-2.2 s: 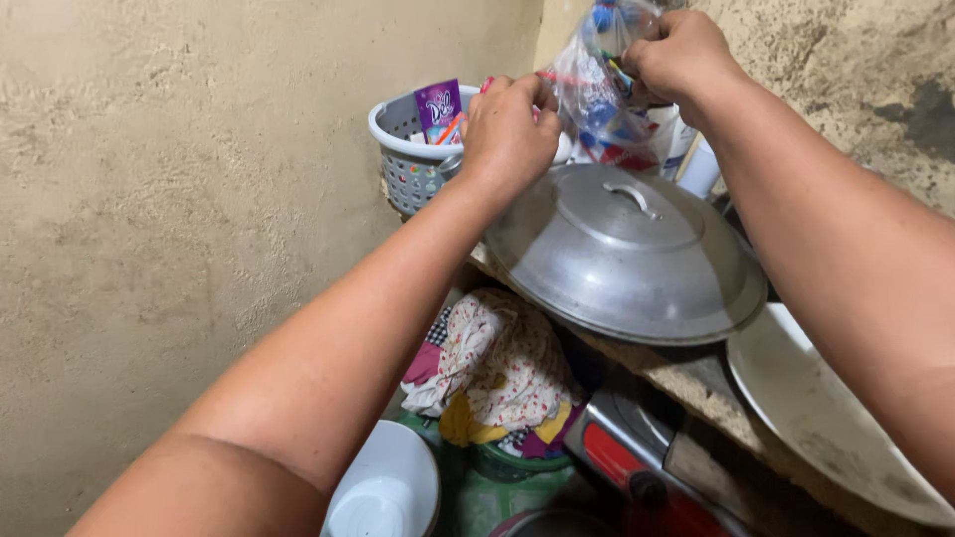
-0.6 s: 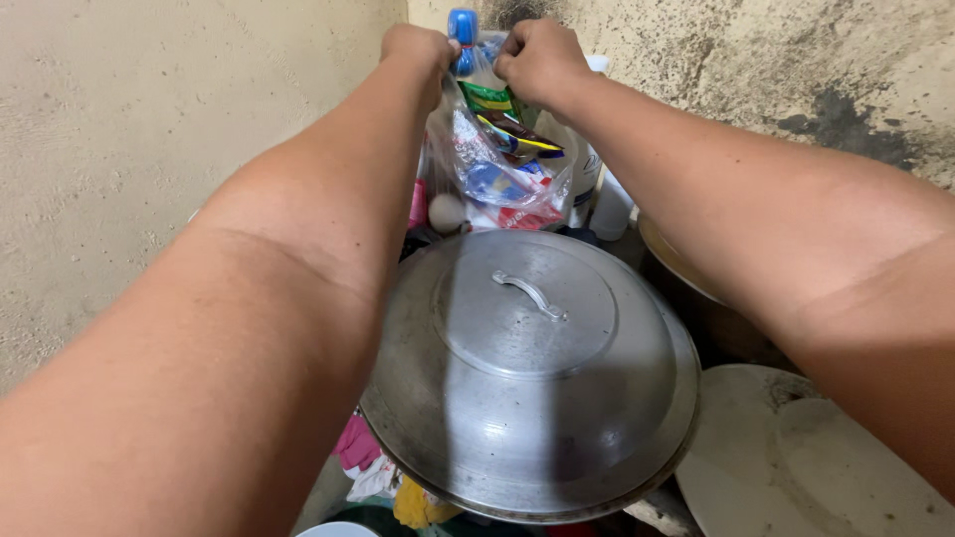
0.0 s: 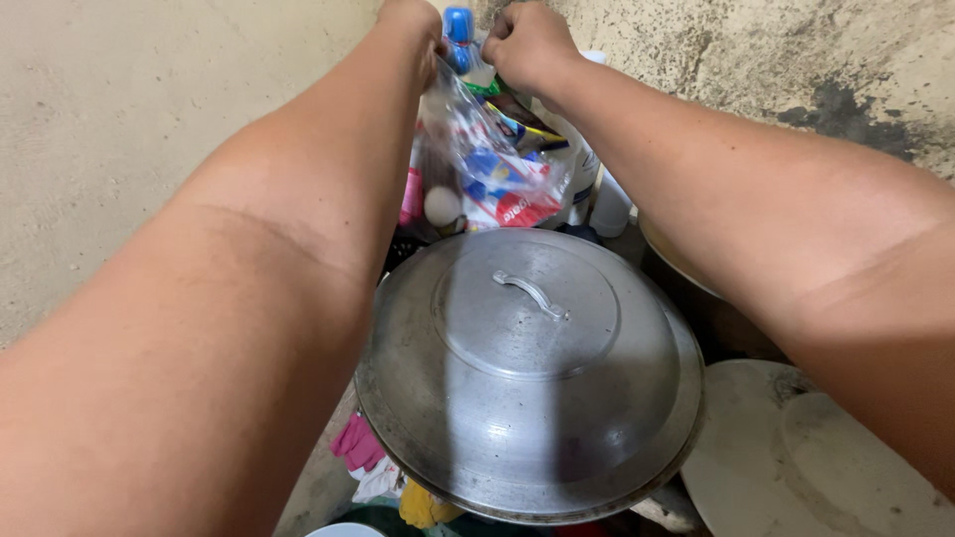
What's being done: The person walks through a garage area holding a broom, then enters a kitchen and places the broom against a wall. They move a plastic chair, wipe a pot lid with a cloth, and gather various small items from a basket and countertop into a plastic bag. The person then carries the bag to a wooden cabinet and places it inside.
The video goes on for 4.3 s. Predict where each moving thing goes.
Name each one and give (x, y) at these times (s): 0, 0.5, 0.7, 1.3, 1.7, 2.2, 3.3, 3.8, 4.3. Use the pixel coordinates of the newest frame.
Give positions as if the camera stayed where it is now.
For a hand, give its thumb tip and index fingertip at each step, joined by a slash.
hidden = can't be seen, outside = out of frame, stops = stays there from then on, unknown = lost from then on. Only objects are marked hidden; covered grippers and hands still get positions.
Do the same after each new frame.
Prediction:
clear plastic bag of wrappers: (492, 157) (492, 158) (491, 159) (492, 161) (502, 151) (518, 185) (524, 187) (524, 183) (511, 174)
left hand: (454, 45)/(464, 60) (444, 26)/(454, 39) (444, 30)/(452, 41) (471, 51)/(473, 66) (477, 55)/(463, 57) (504, 54)/(494, 50) (517, 116)/(513, 117) (488, 117)/(490, 121) (434, 87)/(449, 91)
right hand: (485, 53)/(494, 51) (472, 41)/(480, 40) (465, 30)/(473, 32) unknown

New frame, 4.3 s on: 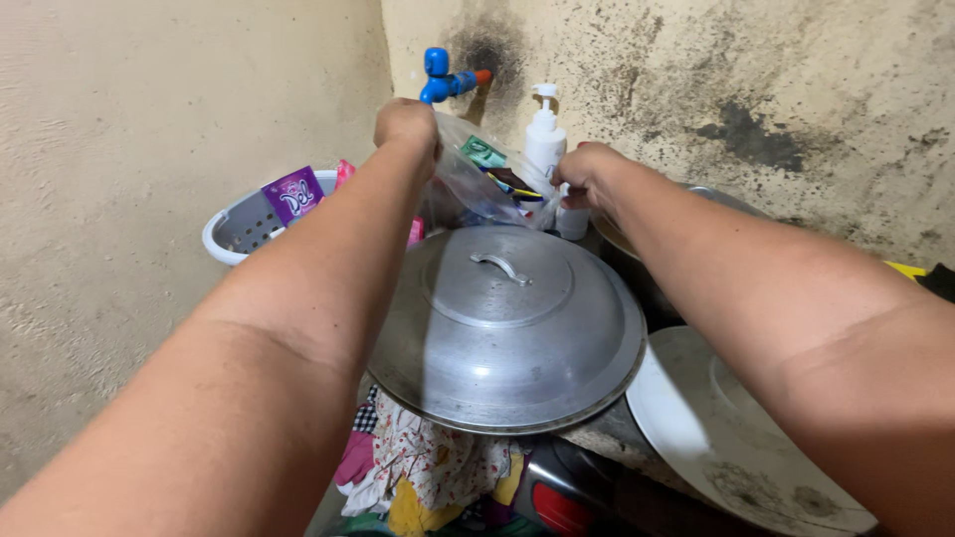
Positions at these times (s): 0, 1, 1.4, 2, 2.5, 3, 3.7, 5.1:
clear plastic bag of wrappers: (485, 182) (473, 193) (434, 184) (459, 148) (444, 132) (432, 148) (432, 156) outside
left hand: (418, 109)/(430, 112) (479, 141)/(474, 144) (512, 179)/(494, 163) (443, 123)/(428, 123) (396, 110)/(405, 109) (373, 135)/(392, 117) (362, 141)/(397, 114) outside
right hand: (550, 178)/(555, 172) (514, 151)/(514, 152) (502, 144)/(502, 146) (512, 171)/(513, 171) (490, 151)/(479, 154) (492, 124)/(475, 124) (500, 128)/(486, 128) (60, 325)/(92, 321)

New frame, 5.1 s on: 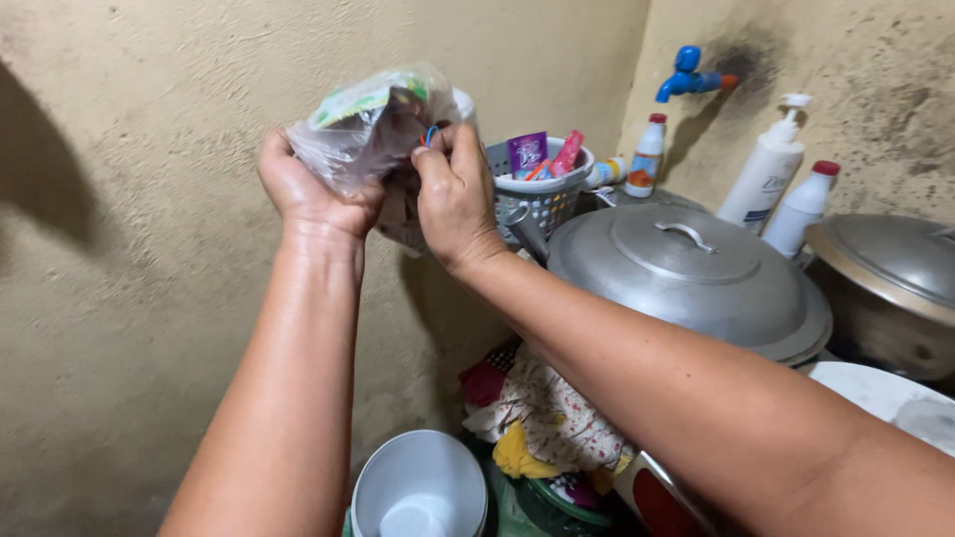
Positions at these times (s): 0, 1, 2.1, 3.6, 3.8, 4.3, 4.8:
clear plastic bag of wrappers: (380, 137) (440, 309) (481, 291) (485, 283) (471, 270) (496, 270) (494, 277)
small elastic hair ties: (430, 136) (494, 198) hidden (576, 115) (639, 108) hidden hidden
left hand: (288, 126)/(338, 97) (404, 248)/(429, 244) (483, 193)/(485, 201) (493, 152)/(492, 166) (496, 146)/(493, 158) (527, 137)/(518, 145) (527, 130)/(517, 137)
right hand: (425, 151)/(433, 157) (498, 203)/(501, 202) (493, 185)/(501, 186) (579, 116)/(576, 114) (626, 124)/(633, 112) (680, 106)/(705, 85) (695, 70)/(722, 44)

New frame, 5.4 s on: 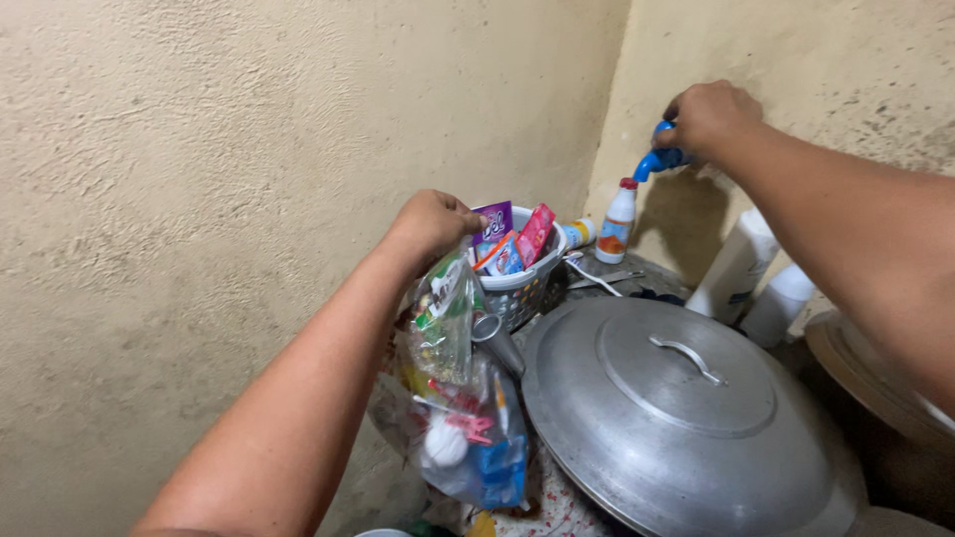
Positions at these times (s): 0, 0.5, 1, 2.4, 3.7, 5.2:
clear plastic bag of wrappers: (455, 391) (450, 405) (452, 405) (383, 347) (384, 352) outside
red-capped white bottle with yellow label: (577, 233) (577, 233) (577, 233) hidden (601, 231) (328, 410)
left hand: (483, 227)/(470, 232) (477, 243)/(462, 248) (462, 245)/(450, 251) (391, 205)/(391, 203) (393, 207)/(383, 205) (301, 331)/(313, 324)
right hand: (656, 148)/(672, 120) (646, 147)/(667, 133) (654, 171)/(683, 163) (568, 253)/(563, 235) (586, 199)/(609, 188) (346, 375)/(375, 354)

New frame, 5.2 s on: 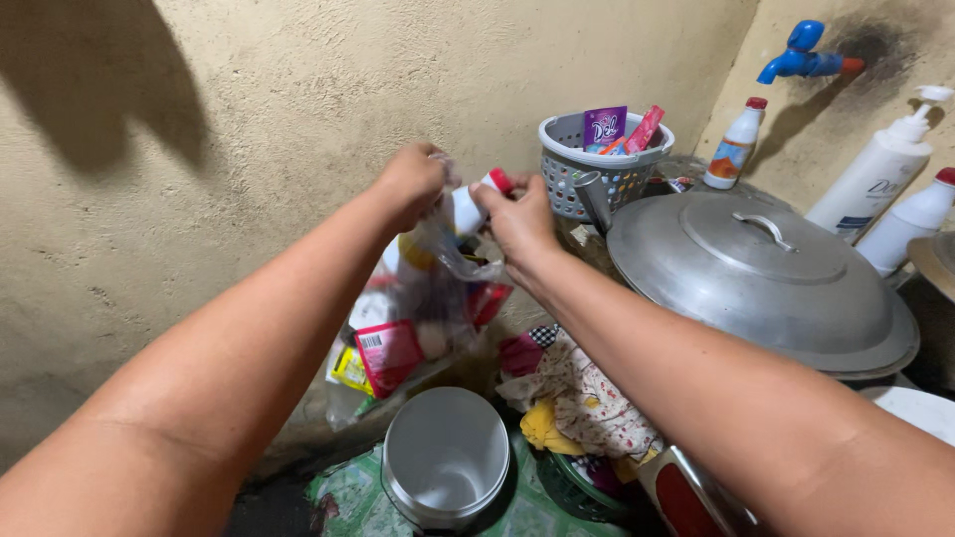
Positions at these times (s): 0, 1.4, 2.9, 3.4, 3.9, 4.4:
clear plastic bag of wrappers: (415, 306) (495, 230) (513, 194) stops
red-capped white bottle with yellow label: (455, 221) (467, 208) (496, 165) stops
red-capped white bottle with orange label: (734, 145) (734, 145) (734, 145) (730, 159) (715, 144) (713, 132)
left hand: (444, 164)/(451, 164) (504, 103)/(505, 100) (528, 83)/(527, 79) stops
right hand: (475, 187)/(495, 182) (720, 152)/(732, 161) (650, 186)/(642, 176) (737, 124)/(760, 100) (735, 117)/(768, 92) (709, 149)/(746, 128)

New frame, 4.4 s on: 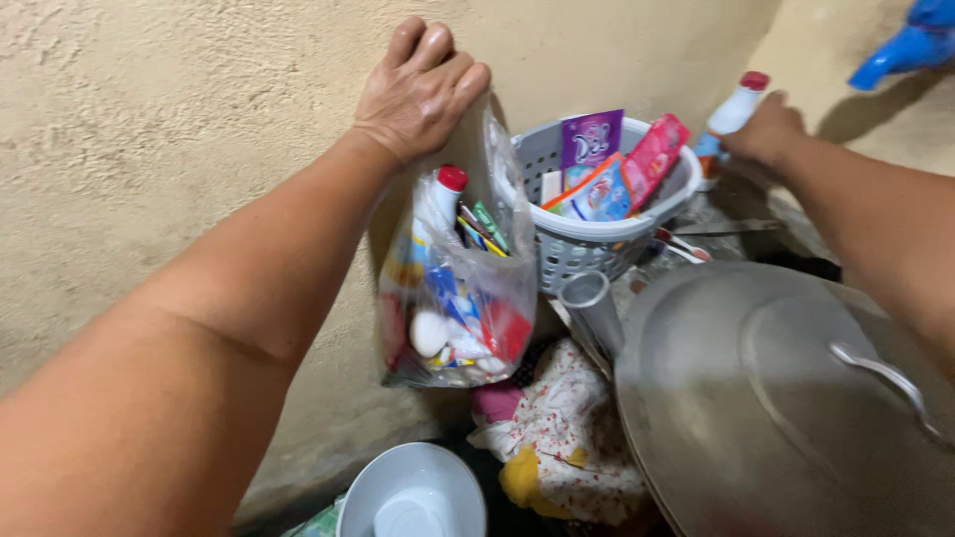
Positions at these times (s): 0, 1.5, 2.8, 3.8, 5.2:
clear plastic bag of wrappers: (460, 276) (463, 416) outside outside hidden
red-capped white bottle with yellow label: (428, 227) (410, 407) outside hidden hidden
red-capped white bottle with orange label: (727, 127) (749, 197) (749, 197) hidden hidden
left hand: (466, 93)/(462, 84) (442, 241)/(443, 235) (320, 418)/(337, 420) outside unknown
right hand: (720, 148)/(768, 118) (824, 224)/(823, 222) outside/(517, 497) outside unknown

